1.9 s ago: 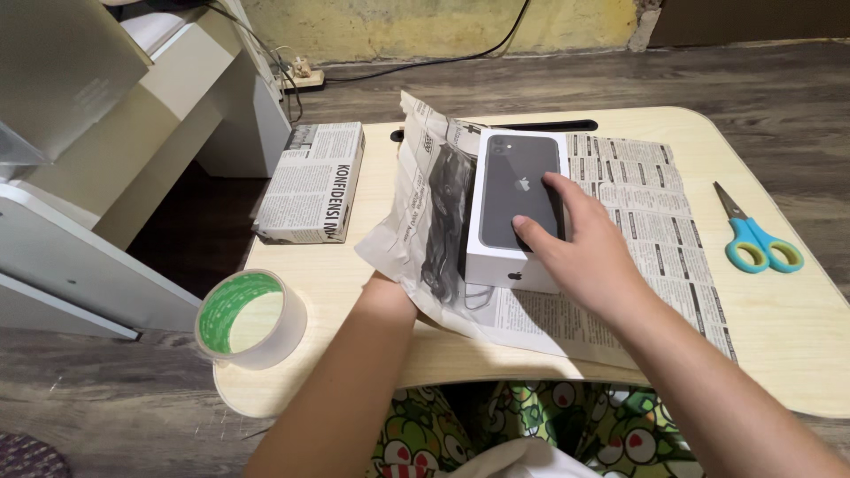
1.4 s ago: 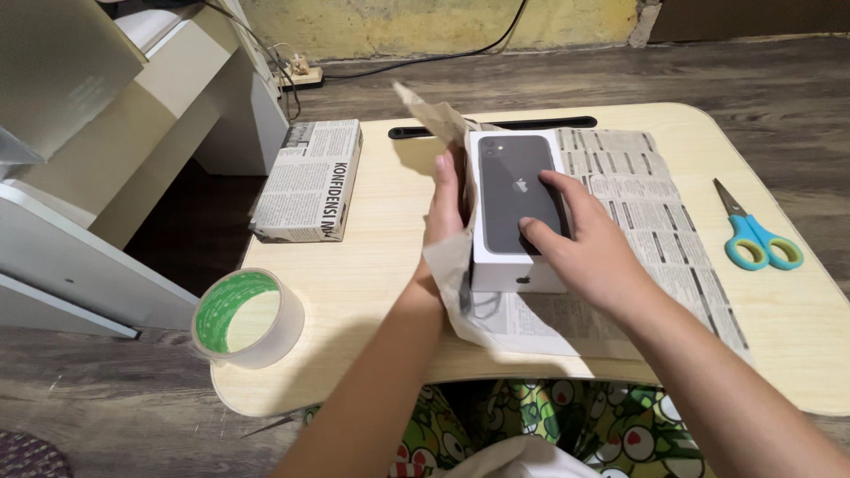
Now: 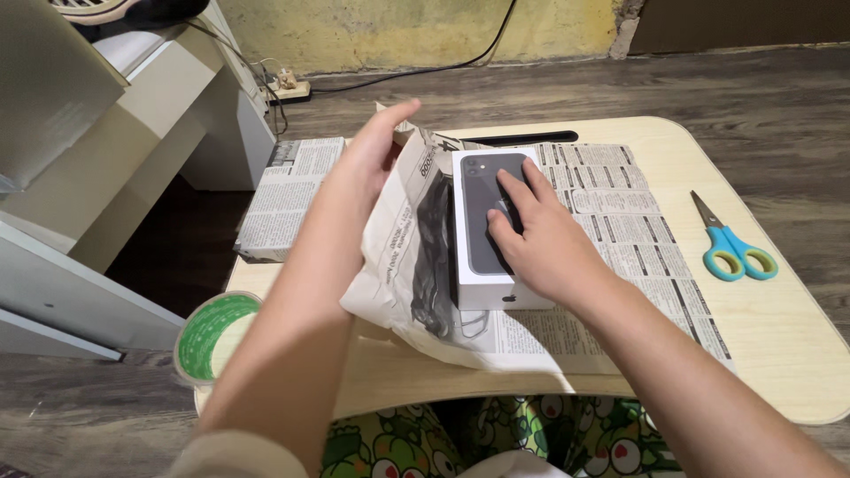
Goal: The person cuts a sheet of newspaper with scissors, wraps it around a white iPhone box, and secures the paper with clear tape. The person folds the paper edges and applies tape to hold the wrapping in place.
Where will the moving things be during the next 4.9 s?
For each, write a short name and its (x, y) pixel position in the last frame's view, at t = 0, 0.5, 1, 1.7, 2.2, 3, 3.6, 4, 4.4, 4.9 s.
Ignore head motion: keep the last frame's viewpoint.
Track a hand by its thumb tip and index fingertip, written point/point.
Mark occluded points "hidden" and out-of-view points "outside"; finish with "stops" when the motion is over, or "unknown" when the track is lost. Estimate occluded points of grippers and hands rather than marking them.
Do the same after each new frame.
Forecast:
newspaper sheet: (531, 259) (527, 259) (527, 263) (544, 267) (553, 273) (547, 266) (540, 260) stops
white iPhone box: (501, 226) (504, 223) (500, 228) (497, 232) (510, 235) (525, 226) (529, 216) (531, 210) stops
left hand: (411, 103)/(417, 126) (413, 136)/(394, 123) (395, 190)/(372, 201) (434, 216)/(437, 209) (499, 220)/(489, 228) (517, 255)/(507, 206) (447, 170)/(447, 153) (434, 116)/(450, 132) (453, 100)/(467, 121) (439, 95)/(452, 121)
right hand: (492, 217)/(506, 173) (497, 216)/(510, 172) (493, 220)/(512, 176) (487, 223)/(508, 179) (498, 238)/(510, 181) (517, 216)/(516, 186) (515, 222)/(540, 179) (516, 220)/(550, 183) (517, 217)/(538, 179) (517, 222)/(541, 186)

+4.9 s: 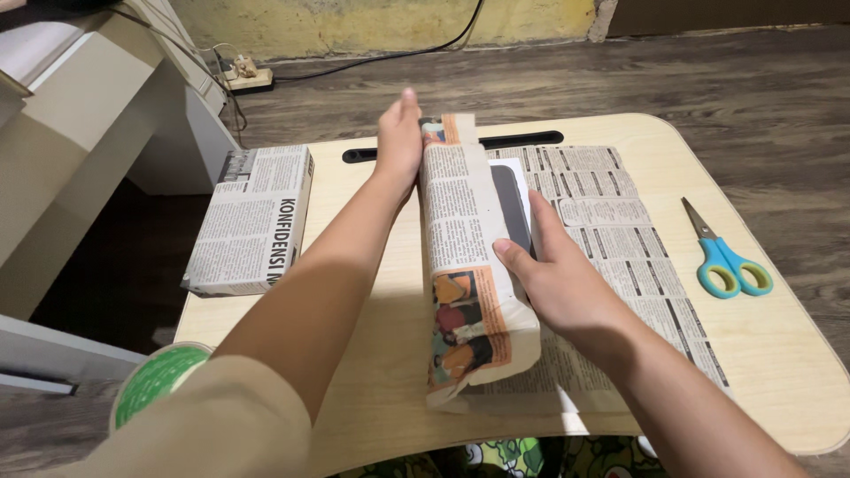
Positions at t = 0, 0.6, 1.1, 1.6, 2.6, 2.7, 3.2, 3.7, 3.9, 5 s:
white iPhone box: (510, 220) (514, 220) (514, 220) (514, 217) (508, 216) (509, 216) (513, 221) (507, 214) (510, 226) (519, 252)
left hand: (406, 91)/(422, 120) (409, 185)/(454, 180) (464, 185)/(451, 155) (467, 291)/(456, 248) (441, 396)/(425, 348) (444, 402)/(429, 350) (424, 212)/(422, 193) (480, 211)/(436, 159) (482, 221)/(458, 168) (489, 241)/(487, 192)
right hand: (498, 241)/(521, 195) (506, 238)/(508, 196) (504, 234)/(501, 197) (505, 233)/(506, 198) (500, 230)/(499, 199) (500, 229)/(499, 197) (504, 236)/(496, 202) (504, 239)/(512, 197) (500, 249)/(498, 199) (592, 241)/(609, 223)

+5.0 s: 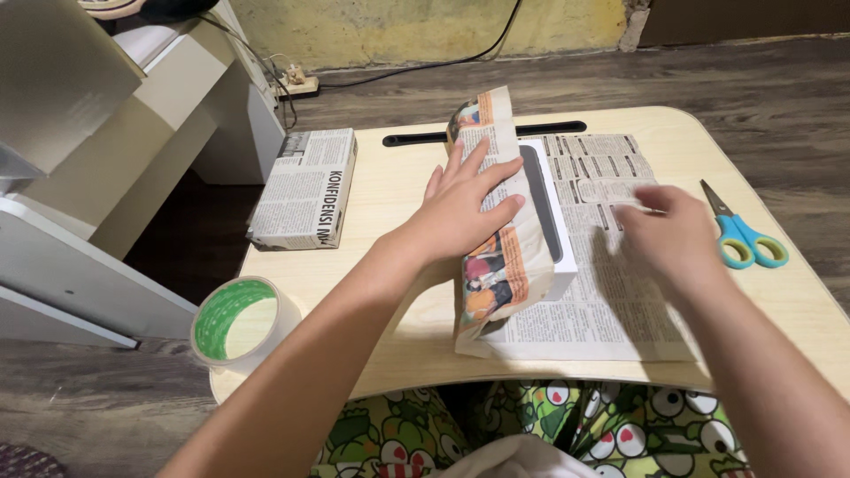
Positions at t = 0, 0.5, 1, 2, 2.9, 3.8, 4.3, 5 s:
newspaper sheet: (551, 242) (560, 240) (570, 230) (517, 224) (518, 232) (520, 223) (525, 227) (515, 220)
left hand: (520, 204)/(519, 163) (522, 203)/(521, 164) (522, 204)/(521, 165) (485, 182)/(498, 145) (481, 180)/(499, 174) (501, 193)/(491, 158) (501, 193)/(495, 164) (491, 182)/(496, 162)
right hand: (616, 212)/(634, 199) (658, 252)/(698, 256) (638, 185)/(644, 166) (496, 219)/(487, 166) (546, 183)/(558, 158) (540, 140)/(517, 147) (580, 112)/(560, 126) (537, 191)/(528, 176)

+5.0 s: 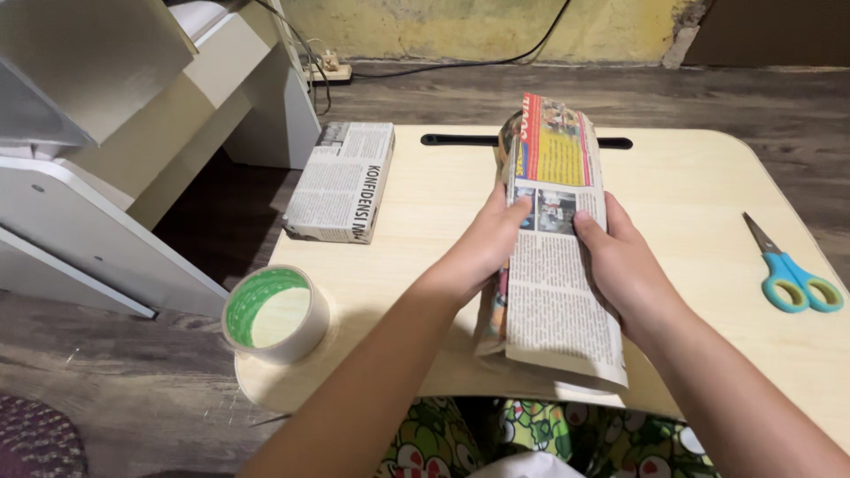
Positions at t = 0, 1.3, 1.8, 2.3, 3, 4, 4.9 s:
newspaper sheet: (551, 236) (552, 234) (553, 239) (557, 247) (560, 248) (553, 239) (559, 261)
newspaper-wrapped box printed KONFIDENSI: (340, 181) (340, 181) (340, 181) (340, 181) (340, 181) (339, 179) (575, 180)
left hand: (531, 196)/(535, 174) (545, 202)/(547, 189) (542, 204)/(541, 180) (520, 389)/(492, 286) (504, 351)/(496, 358) (383, 215)/(307, 160) (511, 228)/(567, 124)
right hand: (580, 210)/(569, 192) (586, 258)/(597, 213) (553, 218)/(544, 181) (551, 214)/(542, 180) (552, 213)/(543, 179) (546, 218)/(541, 186) (548, 262)/(552, 235)

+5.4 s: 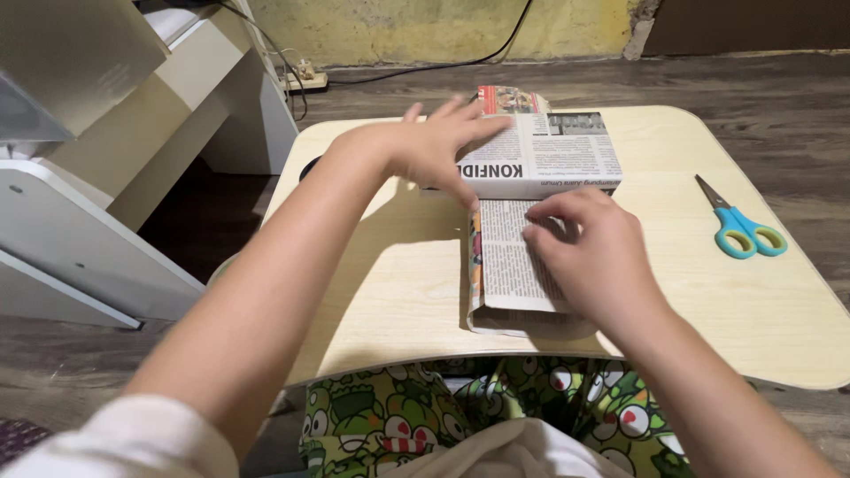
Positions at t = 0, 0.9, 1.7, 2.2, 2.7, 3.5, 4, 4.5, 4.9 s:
roll of clear tape with green core: (247, 304) (247, 304) (251, 293) (274, 268) (463, 163) (704, 269) (689, 278) (671, 276) (655, 284)
left hand: (464, 215)/(500, 117) (493, 223)/(501, 218) (311, 288)/(268, 272) (291, 251)/(283, 250) (400, 150)/(434, 139) (689, 206)/(629, 190) (659, 220)/(641, 219) (662, 211)/(645, 206) (651, 212)/(638, 208)
right hand: (533, 232)/(538, 218) (565, 230)/(546, 225) (607, 234)/(609, 224) (612, 229)/(620, 213) (598, 208)/(593, 169) (721, 248)/(693, 243) (708, 267)/(683, 267) (677, 271)/(662, 269) (655, 258)/(645, 271)

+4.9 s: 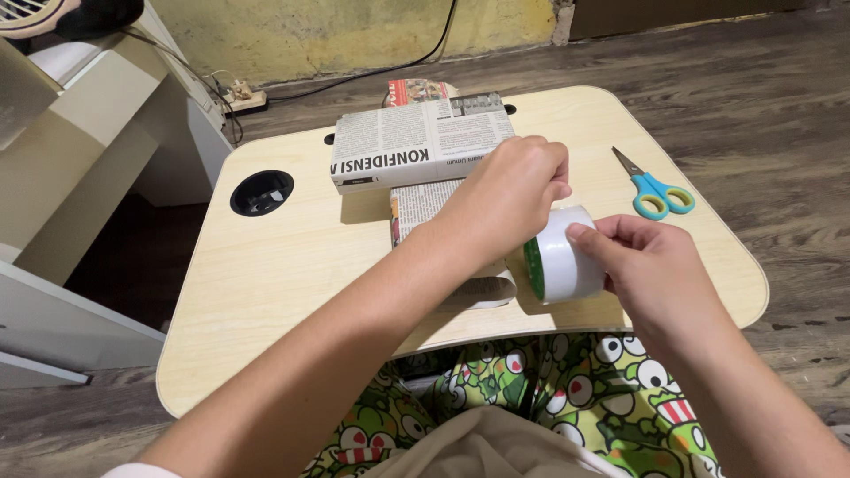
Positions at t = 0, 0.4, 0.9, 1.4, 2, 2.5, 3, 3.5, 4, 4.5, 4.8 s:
blue-handled scissors: (652, 190) (652, 190) (652, 190) (652, 190) (652, 190) (652, 190) (652, 190) (649, 190) (657, 174) (700, 160) (684, 161)
left hand: (564, 188)/(553, 186) (573, 168)/(558, 163) (563, 157)/(545, 158) (561, 154)/(543, 154) (564, 155)/(548, 154) (581, 134)/(561, 133) (573, 132)/(554, 130) (576, 132)/(555, 134) stops
right hand: (577, 231)/(573, 244) (573, 217)/(571, 240) (559, 234)/(550, 250) (553, 229)/(541, 245) (550, 226)/(536, 245) (552, 221)/(538, 243) (564, 216)/(564, 242) (647, 208)/(679, 200) (680, 179)/(683, 198) (712, 187)/(719, 169) (700, 195)/(712, 167)

